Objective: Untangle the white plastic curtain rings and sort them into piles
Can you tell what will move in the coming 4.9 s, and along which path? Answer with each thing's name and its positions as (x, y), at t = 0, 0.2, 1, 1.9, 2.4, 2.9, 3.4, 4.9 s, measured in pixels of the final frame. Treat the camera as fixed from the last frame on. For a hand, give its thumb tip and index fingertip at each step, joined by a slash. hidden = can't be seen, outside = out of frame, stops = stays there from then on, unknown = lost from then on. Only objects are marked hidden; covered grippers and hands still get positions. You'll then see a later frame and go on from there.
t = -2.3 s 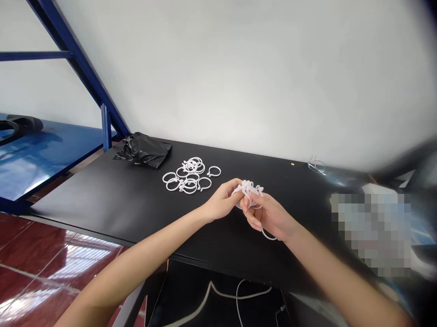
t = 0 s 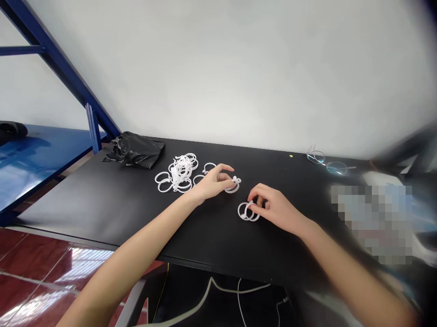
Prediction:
small bunch of white curtain rings: (246, 207) (249, 194) (250, 189) (244, 192) (252, 203) (250, 201) (250, 209) (250, 199)
left hand: (234, 183)/(234, 172) (244, 182)/(242, 179) (245, 180)/(245, 180) (257, 193)/(254, 180) (260, 217)/(262, 180) (259, 215)/(264, 179) (263, 220)/(270, 185) (245, 197)/(254, 191)
right hand: (248, 205)/(250, 206) (253, 191)/(256, 191) (259, 184)/(255, 184) (254, 189)/(245, 203) (239, 216)/(238, 185) (250, 189)/(244, 189) (250, 190)/(250, 184) (243, 207)/(246, 211)

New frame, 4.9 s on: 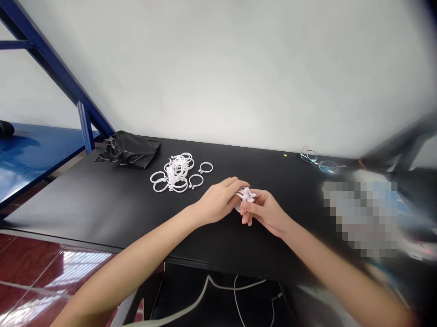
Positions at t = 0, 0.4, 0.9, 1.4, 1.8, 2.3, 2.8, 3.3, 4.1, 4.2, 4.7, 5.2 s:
pile of white curtain rings: (176, 173) (176, 173) (176, 173) (176, 173) (178, 172) (212, 182) (229, 188) stops
small bunch of white curtain rings: (246, 197) (244, 199) (244, 194) (251, 172) hidden hidden hidden hidden hidden hidden hidden hidden
white curtain ring: hidden hidden hidden hidden hidden hidden hidden hidden (256, 173) (254, 174) (241, 169) (243, 171)
left hand: (241, 195)/(249, 189) (234, 198)/(239, 199) (245, 190)/(238, 208) (188, 154)/(190, 151) (171, 153)/(177, 153) (214, 155)/(220, 156) (218, 158)/(222, 157) (224, 165)/(225, 163) (236, 175)/(239, 171) (244, 182)/(245, 172) (243, 178)/(241, 180) (241, 178)/(244, 178)
right hand: (239, 205)/(242, 209) (240, 196)/(236, 212) (244, 205)/(239, 220) (243, 175)/(238, 177) (193, 173)/(193, 171) (231, 199)/(234, 170) (241, 192)/(242, 174) (255, 175)/(250, 171) (271, 162)/(270, 170) (271, 163)/(272, 172) (258, 172)/(258, 180) (249, 181)/(247, 183)

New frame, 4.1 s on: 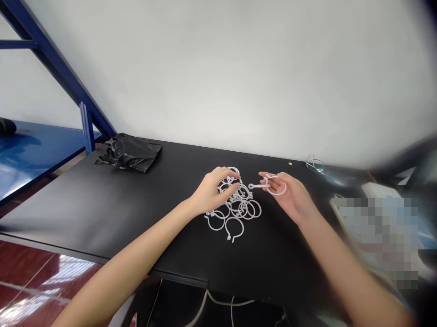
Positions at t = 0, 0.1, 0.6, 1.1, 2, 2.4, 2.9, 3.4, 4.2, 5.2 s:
white curtain ring: (260, 186) (257, 187) (244, 180) (247, 183) (252, 189) (252, 192) (250, 195) (193, 159) (180, 169) (180, 169)
white curtain ring: hidden hidden hidden hidden hidden hidden hidden hidden (250, 191) (244, 181)
left hand: (239, 185)/(241, 181) (247, 194)/(248, 183) (246, 189)/(243, 191) (244, 189)/(247, 188) (253, 202)/(258, 183) (251, 203)/(253, 187) (245, 201)/(252, 197) (200, 162)/(202, 155) (243, 189)/(244, 175) (239, 176)/(238, 179)
right hand: (276, 173)/(275, 181) (276, 174)/(276, 184) (262, 184)/(262, 192) (253, 193)/(250, 195) (253, 206)/(255, 189) (255, 202)/(252, 197) (254, 206)/(250, 208) (256, 192)/(255, 186) (253, 188)/(255, 187) (251, 191)/(252, 184)

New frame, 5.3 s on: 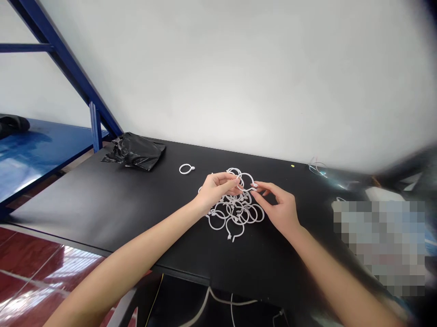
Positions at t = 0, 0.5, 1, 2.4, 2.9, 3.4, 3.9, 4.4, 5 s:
white curtain ring: (246, 182) (248, 190) (247, 213) (184, 172) stops
white curtain ring: hidden hidden hidden (250, 197) (257, 201) (248, 194) (229, 180) (188, 168) (185, 170)
left hand: (243, 179)/(241, 182) (242, 182)/(241, 180) (246, 207)/(239, 219) (237, 189)/(240, 182) (257, 208)/(262, 192) (255, 205)/(253, 192) (237, 184)/(234, 175) (189, 168)/(190, 166) (225, 177)/(224, 168)
right hand: (254, 193)/(253, 186) (256, 197)/(256, 194) (250, 215)/(250, 221) (253, 191)/(253, 192) (247, 198)/(247, 198) (255, 200)/(252, 196) (259, 191)/(255, 184) (255, 190)/(253, 189) (248, 202)/(245, 198)

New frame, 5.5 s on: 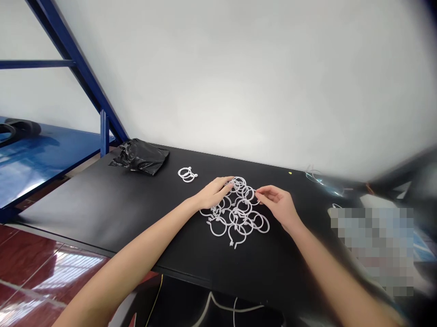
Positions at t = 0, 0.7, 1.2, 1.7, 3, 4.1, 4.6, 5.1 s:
white curtain ring: (254, 197) (262, 193) (254, 192) (253, 190) (249, 196) (196, 170) (201, 172) (199, 176)
left hand: (233, 184)/(236, 179) (243, 200)/(247, 188) (257, 211)/(247, 210) (236, 182)/(234, 180) (250, 198)/(251, 190) (204, 171)/(198, 170) (210, 174)/(208, 170) (194, 174)/(202, 174)
right hand: (255, 194)/(257, 194) (266, 187)/(268, 188) (261, 192)/(263, 193) (260, 191)/(263, 189) (260, 195)/(254, 196) (266, 190)/(263, 189) (253, 196)/(252, 195) (259, 196)/(256, 193)

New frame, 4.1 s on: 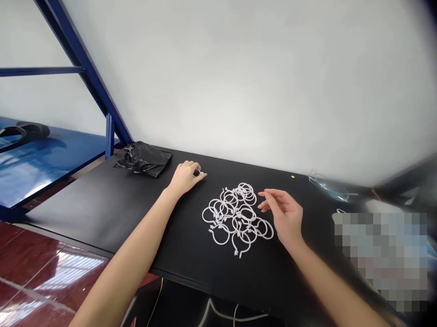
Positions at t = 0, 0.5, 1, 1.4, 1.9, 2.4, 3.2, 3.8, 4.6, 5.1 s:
white curtain ring: hidden hidden (255, 202) (262, 199) (254, 198) (250, 198) (250, 208) (252, 207) (253, 208) (196, 174)
left hand: (205, 174)/(200, 172) (211, 176)/(209, 172) (195, 176)/(203, 177) (188, 177)/(196, 176) (248, 204)/(244, 180) (256, 213)/(254, 201) (251, 222)/(254, 206) (252, 221)/(260, 207) (253, 218)/(259, 212) (196, 179)/(200, 172)
right hand: (267, 193)/(265, 192) (254, 199)/(254, 198) (260, 199)/(257, 196) (265, 195)/(265, 199) (254, 199)/(253, 198) (260, 203)/(260, 187) (253, 209)/(249, 207) (258, 201)/(258, 205) (258, 200)/(260, 207) (264, 194)/(261, 195)

